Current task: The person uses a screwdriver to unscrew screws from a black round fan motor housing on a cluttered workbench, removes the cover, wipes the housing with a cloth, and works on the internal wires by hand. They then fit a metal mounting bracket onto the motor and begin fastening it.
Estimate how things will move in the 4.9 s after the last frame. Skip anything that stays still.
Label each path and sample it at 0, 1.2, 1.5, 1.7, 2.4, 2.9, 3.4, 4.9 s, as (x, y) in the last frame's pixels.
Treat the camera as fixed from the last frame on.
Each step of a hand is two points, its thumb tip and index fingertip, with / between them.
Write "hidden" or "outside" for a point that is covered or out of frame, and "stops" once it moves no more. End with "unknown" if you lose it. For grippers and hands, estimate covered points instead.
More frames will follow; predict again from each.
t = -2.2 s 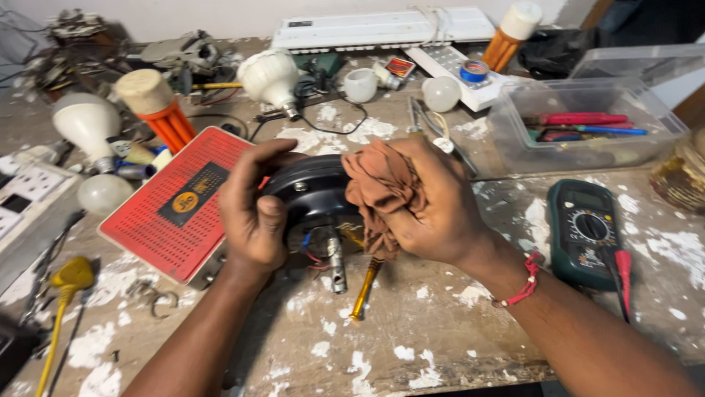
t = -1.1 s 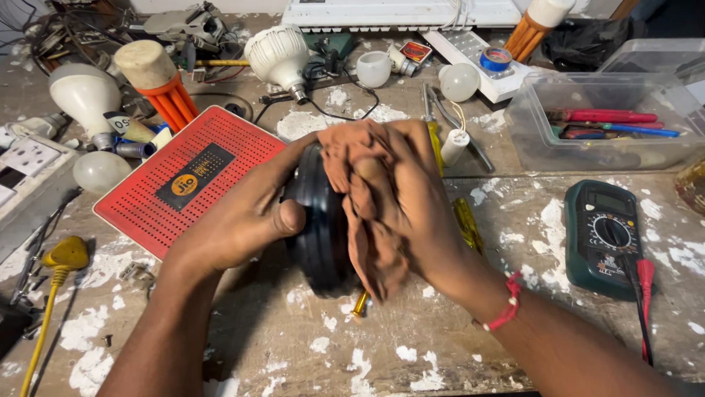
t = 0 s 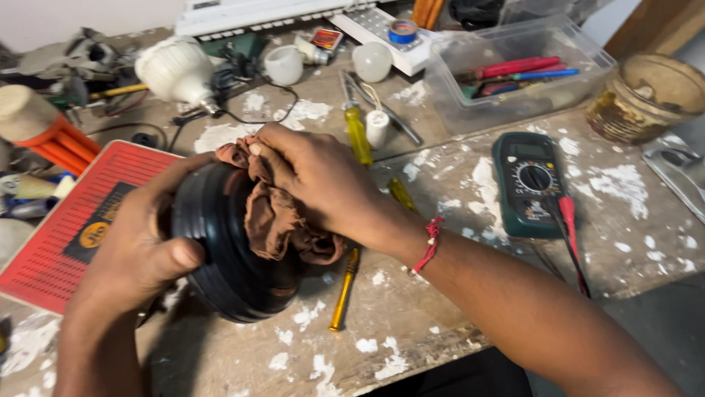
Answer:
black round fan motor: (231, 243) (198, 229) (229, 204) (234, 200) (224, 180) (257, 211) (265, 218) (243, 224)
brown cloth: (275, 210) (279, 208) (327, 177) (356, 171) (400, 115) stops
left hand: (188, 253)/(215, 167) (131, 190)/(153, 143) (190, 188)/(194, 146) (206, 181)/(215, 158) (181, 147)/(190, 168) (206, 158)/(233, 192) (211, 162)/(243, 188) (196, 180)/(200, 202)
right hand: (254, 155)/(259, 148) (242, 216)/(245, 175) (292, 142)/(293, 133) (326, 109)/(322, 106) (291, 185)/(274, 116) (284, 174)/(268, 133) (282, 179)/(274, 142) (281, 183)/(269, 171)

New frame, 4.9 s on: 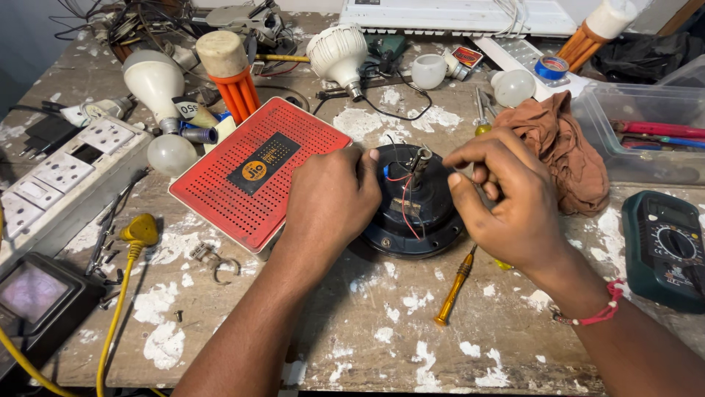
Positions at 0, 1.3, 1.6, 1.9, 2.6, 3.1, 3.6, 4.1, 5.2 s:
black round fan motor: (409, 204) (410, 199) (412, 199) (406, 200) (406, 195) (406, 195) (392, 199) (394, 197) (408, 195)
left hand: (373, 154)/(361, 175) (379, 154)/(366, 160) (381, 155)/(366, 164) (377, 156)/(366, 163) (385, 154)/(373, 119) (381, 157)/(379, 128) (369, 152)/(377, 123) (367, 156)/(369, 117) (370, 149)/(361, 143)
right hand: (456, 178)/(452, 164) (469, 152)/(460, 135) (447, 145)/(416, 141) (431, 153)/(411, 147) (424, 180)/(414, 123) (420, 174)/(414, 133) (387, 196)/(393, 165) (402, 172)/(392, 147) (425, 178)/(420, 150)

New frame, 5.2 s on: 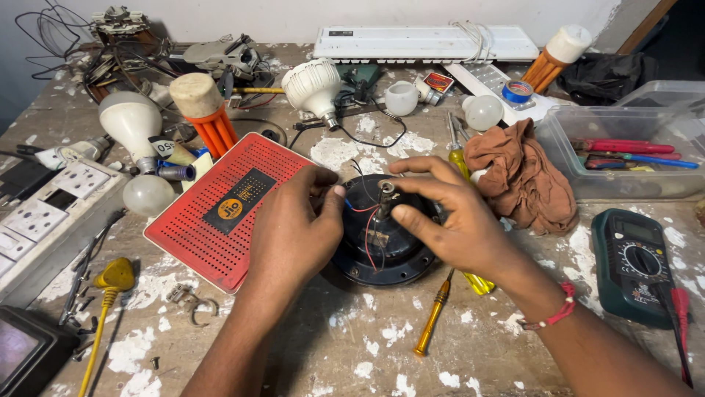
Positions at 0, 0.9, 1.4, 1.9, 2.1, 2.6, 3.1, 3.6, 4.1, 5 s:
small mounting bracket with ring: (192, 302) (192, 302) (192, 302) (192, 302) (192, 302) (192, 302) (192, 302) (168, 297) (131, 308) (70, 328)
left hand: (340, 190)/(333, 183) (347, 188)/(342, 183) (350, 199)/(349, 192) (350, 198)/(348, 182) (334, 196)/(334, 176) (338, 198)/(329, 177) (129, 339)/(150, 300) (118, 331)/(123, 308) (35, 364)/(62, 318) outside
right hand: (395, 216)/(389, 189) (374, 227)/(394, 205) (379, 227)/(385, 202) (427, 202)/(418, 179) (453, 192)/(439, 164) (439, 205)/(425, 180) (366, 262)/(347, 243) (259, 331)/(224, 322) (110, 357)/(103, 324) (126, 379)/(130, 366)

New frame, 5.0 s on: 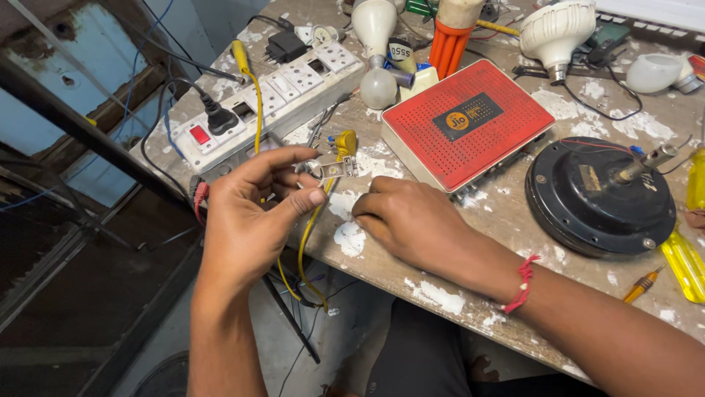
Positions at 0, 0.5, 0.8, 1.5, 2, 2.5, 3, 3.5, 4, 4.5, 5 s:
small mounting bracket with ring: (328, 170) (435, 173) (580, 166) (703, 62) (633, 142) (652, 179) (617, 189) (600, 186) (606, 178) (606, 177) (605, 170)
left hand: (322, 195)/(312, 156) (434, 202)/(427, 153) (635, 218)/(632, 157) outside (704, 166)/(683, 129) outside (646, 220)/(674, 171) (630, 191)/(622, 169) (640, 186)/(619, 162) (647, 186)/(655, 153) (642, 182)/(652, 155)
right hand: (363, 224)/(361, 217) (458, 230)/(456, 207) outside outside outside outside (704, 202)/outside (658, 201)/(669, 186) (664, 193)/(672, 179) (669, 194)/(677, 180) (683, 185)/(677, 169)

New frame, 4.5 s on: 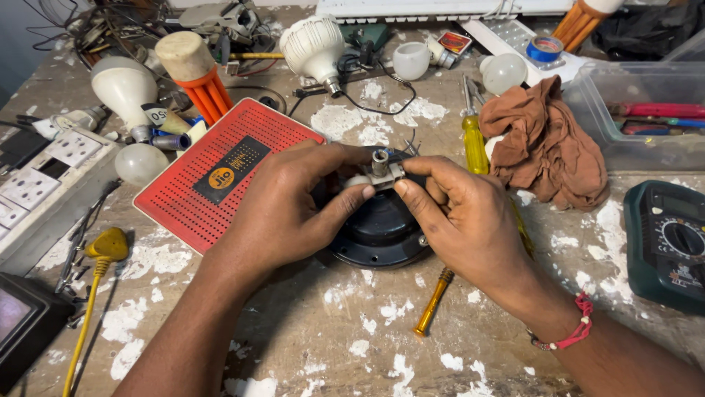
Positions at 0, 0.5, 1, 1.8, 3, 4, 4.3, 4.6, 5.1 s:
right hand: (401, 189)/(408, 170) (404, 179)/(402, 162) (425, 194)/(420, 181) (443, 193)/(440, 204) (424, 203)/(409, 204) (383, 207)/(391, 190) (386, 198)/(392, 183) (385, 190)/(400, 180) (381, 198)/(394, 189)

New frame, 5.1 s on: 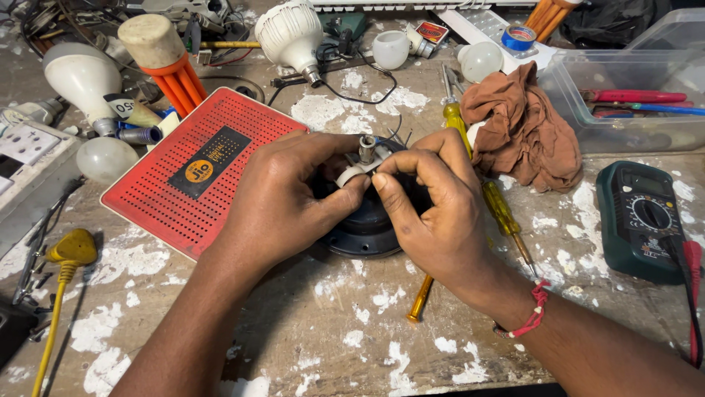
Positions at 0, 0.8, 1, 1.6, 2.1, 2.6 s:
left hand: (357, 188)/(355, 141) (359, 189)/(335, 169) (358, 190)/(336, 168) (357, 183)/(331, 165) (358, 176)/(354, 133) (358, 184)/(353, 144)
right hand: (376, 180)/(388, 170) (375, 179)/(388, 168) (378, 177)/(389, 164) (375, 169)/(398, 152) (375, 170)/(400, 154) (375, 176)/(406, 164)

